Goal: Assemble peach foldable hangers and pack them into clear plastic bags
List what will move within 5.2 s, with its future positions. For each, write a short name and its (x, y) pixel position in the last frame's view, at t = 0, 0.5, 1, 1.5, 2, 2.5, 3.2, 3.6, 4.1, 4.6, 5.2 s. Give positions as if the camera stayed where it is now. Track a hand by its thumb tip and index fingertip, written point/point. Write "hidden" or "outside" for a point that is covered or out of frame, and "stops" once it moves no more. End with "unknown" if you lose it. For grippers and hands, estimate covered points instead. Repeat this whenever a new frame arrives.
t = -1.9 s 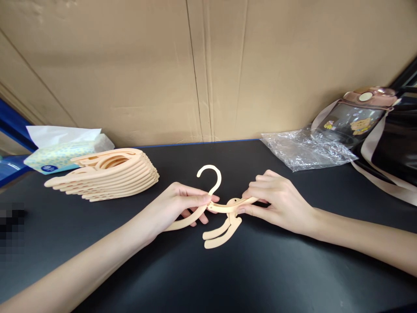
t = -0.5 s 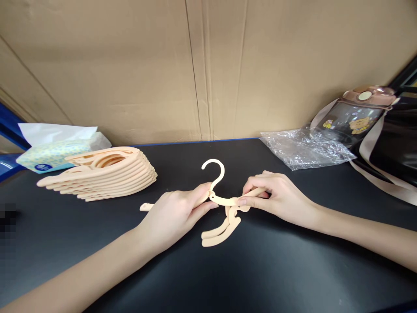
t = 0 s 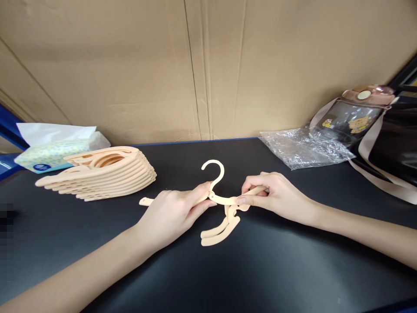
peach foldable hanger body with hook: (214, 197) (214, 198) (213, 198) (214, 199) (214, 199) (214, 201) (217, 203) (231, 189) (239, 177) (241, 184) (243, 184)
left hand: (214, 201)/(213, 189) (212, 202)/(216, 183) (212, 206)/(217, 183) (215, 209)/(216, 185) (211, 205)/(215, 188) (215, 207)/(216, 196) (216, 210)/(218, 197) (216, 208)/(216, 193) (204, 196)/(216, 188) (207, 198)/(222, 185) (204, 194)/(220, 185)
right hand: (236, 198)/(247, 204) (238, 202)/(247, 205) (238, 201)/(246, 204) (239, 202)/(246, 203) (239, 201)/(245, 202) (246, 182)/(243, 182) (239, 209)/(221, 193) (243, 180)/(235, 176) (243, 172)/(238, 169) (241, 179)/(237, 173) (243, 176)/(236, 176)

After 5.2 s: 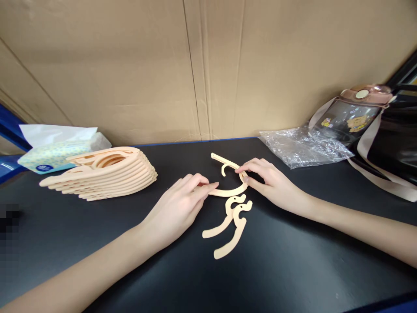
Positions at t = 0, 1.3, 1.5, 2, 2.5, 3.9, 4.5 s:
peach foldable hanger body with hook: (242, 183) (241, 184) (238, 184) (238, 184) (238, 184) (238, 184) (234, 185)
peach hanger extension arm: (238, 233) (238, 233) (238, 232) (233, 231) (227, 223) (221, 223) (203, 199)
left hand: (204, 193)/(220, 185) (217, 213)/(231, 206) (225, 236)/(235, 221) (231, 274)/(237, 227) (219, 229)/(233, 222) (227, 225)/(224, 208) (210, 195)/(201, 212)
right hand: (243, 175)/(236, 175) (257, 178)/(242, 178) (260, 183)/(251, 197) (258, 187)/(254, 205) (250, 201)/(247, 213) (250, 210)/(236, 210) (243, 197)/(235, 195)

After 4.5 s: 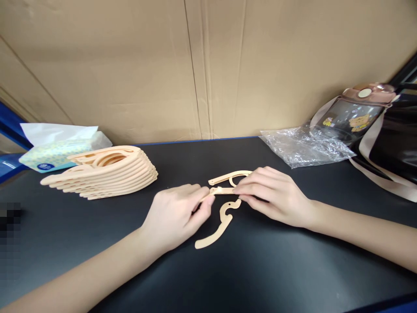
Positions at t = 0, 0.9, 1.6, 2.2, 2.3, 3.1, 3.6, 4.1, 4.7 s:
left hand: (210, 195)/(201, 211) (205, 193)/(198, 204) (218, 202)/(201, 207) (217, 199)/(203, 205) (216, 199)/(204, 207) (218, 208)/(198, 212) (217, 207)/(199, 215) (217, 207)/(201, 209) (221, 209)/(202, 213)
right hand: (243, 196)/(235, 195) (239, 191)/(237, 193) (239, 194)/(238, 195) (240, 197)/(241, 201) (240, 197)/(240, 200) (242, 202)/(238, 205) stops

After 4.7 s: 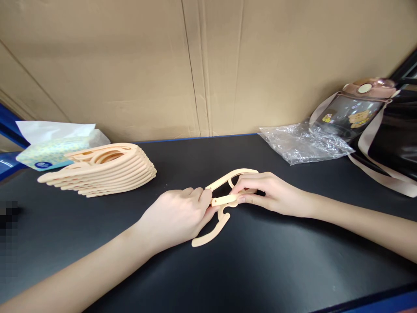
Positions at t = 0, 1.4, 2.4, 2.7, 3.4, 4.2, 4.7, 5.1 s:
left hand: (219, 205)/(200, 209) (216, 203)/(213, 197) (215, 204)/(213, 200) (216, 203)/(213, 200) (215, 200)/(211, 199) (211, 196)/(208, 200) stops
right hand: (238, 199)/(237, 204) (235, 200)/(232, 204) (235, 198)/(231, 202) (235, 199)/(232, 202) (237, 197)/(231, 199) (240, 187)/(234, 185) (239, 183)/(238, 184) (238, 183)/(234, 181)

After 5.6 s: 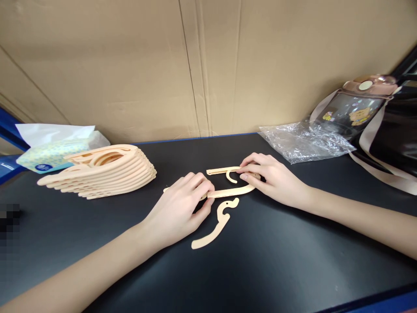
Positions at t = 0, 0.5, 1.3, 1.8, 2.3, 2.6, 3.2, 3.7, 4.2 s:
peach foldable hanger body with hook: (237, 182) (238, 182) (246, 178) stops
peach hanger extension arm: (199, 198) (202, 188) (206, 174) (209, 174) (212, 176) (218, 180) (226, 184) (229, 187) (226, 188)
left hand: (211, 196)/(211, 200) (212, 193)/(216, 190) (212, 195)/(216, 193) (213, 197)/(216, 194) (213, 196)/(217, 182) (213, 202)/(223, 186) (210, 200)/(225, 188) stops
right hand: (244, 175)/(239, 178) (243, 177)/(238, 178) (243, 172)/(242, 163) (243, 174)/(243, 161) (243, 174)/(243, 162) (242, 175)/(242, 162) (242, 174)/(242, 165) stops

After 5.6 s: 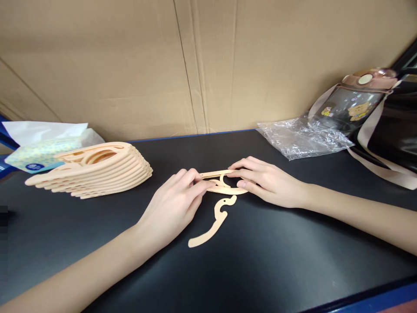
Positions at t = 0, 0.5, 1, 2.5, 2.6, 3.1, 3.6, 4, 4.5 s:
peach foldable hanger body with hook: (228, 183) (226, 182) (212, 183) (213, 186) (213, 187) (210, 192) (205, 190) (204, 185) (203, 184)
peach hanger extension arm: (217, 183) (212, 171) (208, 168) (214, 171) (214, 172) (208, 164) (209, 165) (206, 165) (204, 164)
left hand: (204, 189)/(213, 189) (209, 191)/(212, 176) (214, 193)/(215, 175) (206, 189)/(212, 190) (206, 188)/(212, 184) (209, 193)/(216, 189) (210, 193)/(212, 181) (209, 188)/(205, 171) (203, 187)/(202, 171)
right hand: (240, 184)/(226, 179) (239, 185)/(226, 177) (238, 192)/(224, 179) (239, 190)/(229, 184) (240, 192)/(230, 189) (241, 200)/(232, 199) (242, 201)/(230, 201) (242, 201)/(230, 200) (241, 205)/(240, 201)

